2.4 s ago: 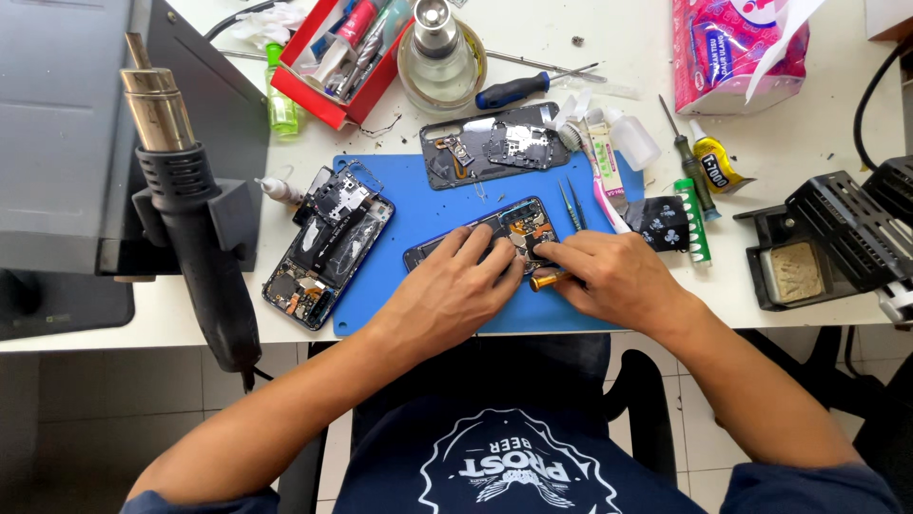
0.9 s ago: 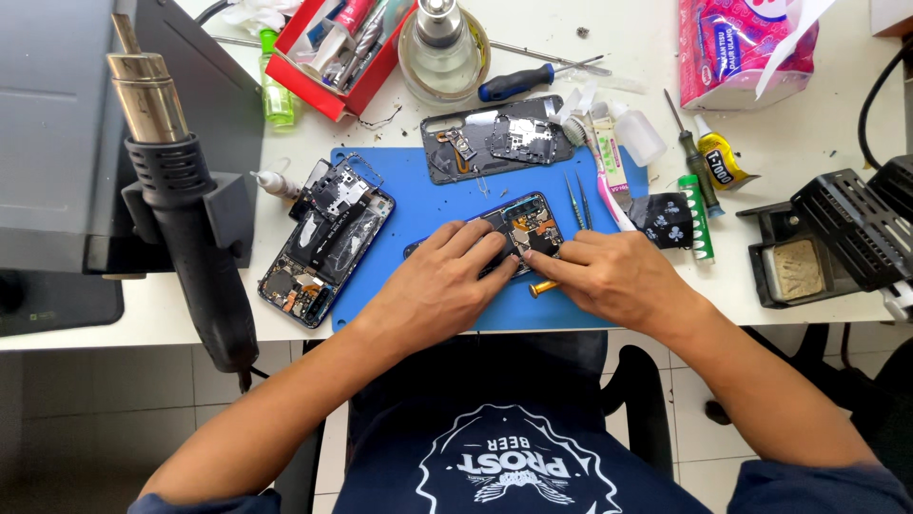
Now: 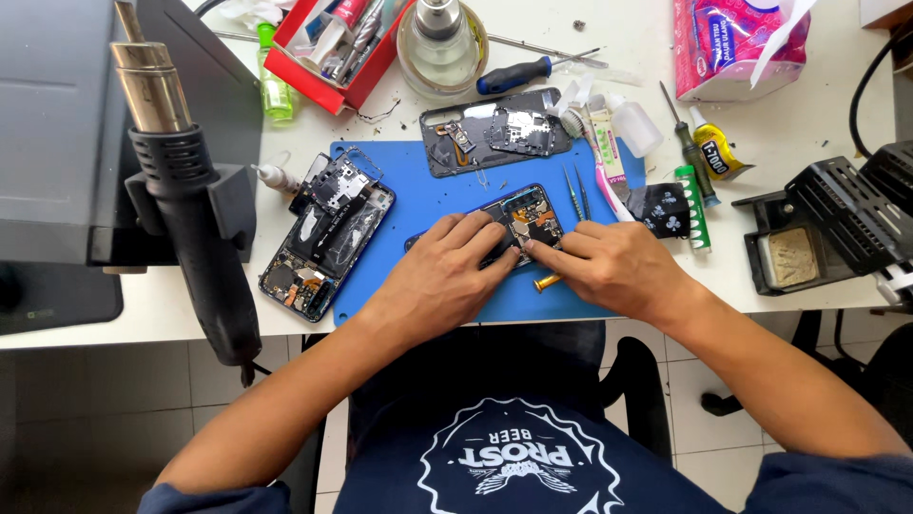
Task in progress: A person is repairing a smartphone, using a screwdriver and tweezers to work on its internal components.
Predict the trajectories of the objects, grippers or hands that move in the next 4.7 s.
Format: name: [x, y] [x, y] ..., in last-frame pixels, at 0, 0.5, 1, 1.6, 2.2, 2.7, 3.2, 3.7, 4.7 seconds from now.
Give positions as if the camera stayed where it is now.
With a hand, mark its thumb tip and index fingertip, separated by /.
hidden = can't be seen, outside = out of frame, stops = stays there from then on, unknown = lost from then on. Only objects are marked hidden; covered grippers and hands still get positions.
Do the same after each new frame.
opened smartphone with blue-purple frame: [486, 231] [487, 231] [489, 231] [486, 229] [486, 228] [486, 228] [487, 228] [486, 227] [507, 198]
gold precision screwdriver: [552, 280] [549, 284] [550, 283] [577, 259] [579, 257] [580, 256] [579, 247] [576, 238] [612, 217]
left hand: [499, 268]/[515, 254] [497, 265]/[508, 251] [501, 262]/[509, 250] [519, 246]/[520, 248] [521, 247]/[519, 252] [515, 252]/[513, 256] [497, 256]/[518, 255] [494, 259]/[522, 245] [539, 231]/[474, 107]
right hand: [557, 261]/[531, 244] [553, 265]/[529, 254] [561, 266]/[528, 248] [568, 256]/[550, 221] [570, 256]/[553, 220] [569, 254]/[553, 218] [581, 243]/[550, 216] [584, 242]/[549, 218] [573, 232]/[566, 202]

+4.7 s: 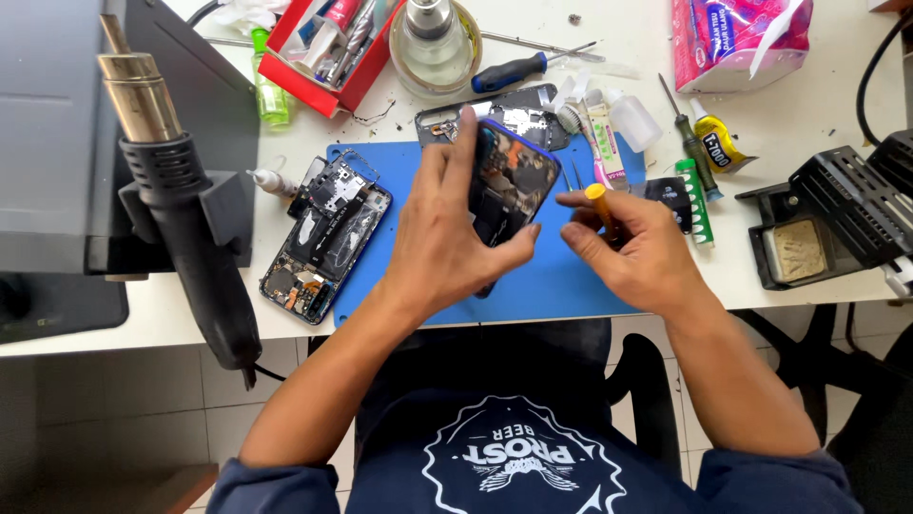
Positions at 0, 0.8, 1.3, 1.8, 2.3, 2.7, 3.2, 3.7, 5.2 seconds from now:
opened smartphone with blue-purple frame: [499, 197] [486, 245] [485, 246] [485, 246] [485, 247] [485, 249] [476, 249] stops
gold precision screwdriver: [605, 214] [540, 214] [561, 182] [536, 177] [536, 193] stops
green metal tweezers: [578, 181] [578, 181] [575, 183] [573, 184] [571, 185] [581, 229] [489, 241] [444, 257] [450, 267]
left hand: [534, 230]/[463, 106] [440, 225]/[426, 179] [438, 237]/[415, 201] [424, 220]/[404, 194] [447, 273]/[426, 217] [452, 272]/[427, 224] [454, 267]/[439, 229] stops
right hand: [569, 229]/[562, 199] [533, 224]/[528, 210] [561, 196]/[560, 173] [547, 186]/[559, 181] [584, 197]/[585, 170] [604, 201]/[572, 191] [492, 240]/[483, 224] [461, 247]/[456, 233] [460, 249]/[452, 238]

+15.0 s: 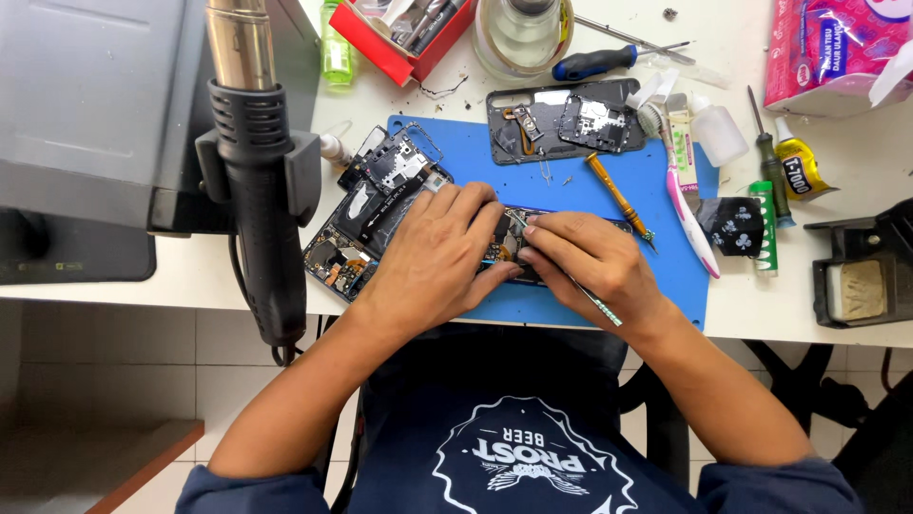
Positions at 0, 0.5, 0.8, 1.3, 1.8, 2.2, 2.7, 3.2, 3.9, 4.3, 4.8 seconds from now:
green metal tweezers: [572, 277] [660, 205] [652, 210] [656, 219] [649, 224] [642, 243] [602, 230] [592, 218] stops
left hand: [511, 269]/[497, 211] [559, 208]/[572, 178] [584, 195]/[599, 167] [592, 198]/[607, 181] [574, 192]/[591, 183] [542, 209]/[547, 173] [483, 227]/[487, 206] [483, 230]/[488, 213] [486, 230]/[488, 213] [484, 229]/[490, 218] [478, 230]/[495, 220]
right hand: [528, 250]/[524, 237] [631, 209]/[624, 181] [627, 210]/[618, 184] [634, 218]/[607, 192] [619, 216]/[597, 196] [585, 232]/[594, 210] [551, 230]/[551, 217] [541, 220]/[540, 209] stops

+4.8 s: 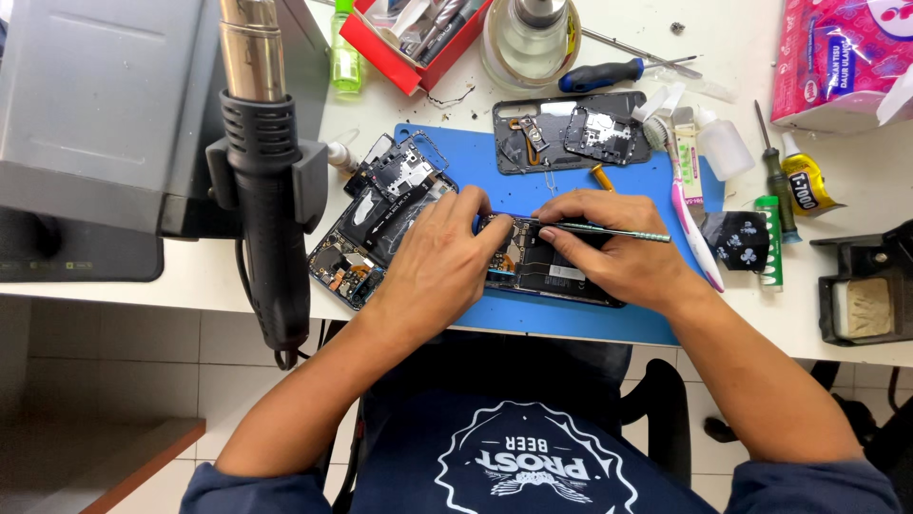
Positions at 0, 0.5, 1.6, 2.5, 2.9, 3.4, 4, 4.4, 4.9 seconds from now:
green metal tweezers: [595, 230] [595, 231] [595, 230] [600, 226] [607, 225] [608, 225] [609, 225] [607, 239] [585, 269]
left hand: [483, 238]/[501, 228] [479, 239]/[501, 230] [498, 239]/[495, 225] [487, 242]/[503, 225] [497, 238]/[499, 225] [504, 244]/[508, 224] [505, 245]/[511, 224] [508, 250]/[507, 223] [498, 245]/[500, 228]
right hand: [545, 230]/[541, 222] [544, 230]/[541, 220] [546, 230]/[542, 222] [551, 228]/[551, 217] [558, 226]/[557, 215] [560, 225]/[560, 213] [558, 226]/[559, 214] [552, 231]/[555, 215] [538, 245]/[539, 235]

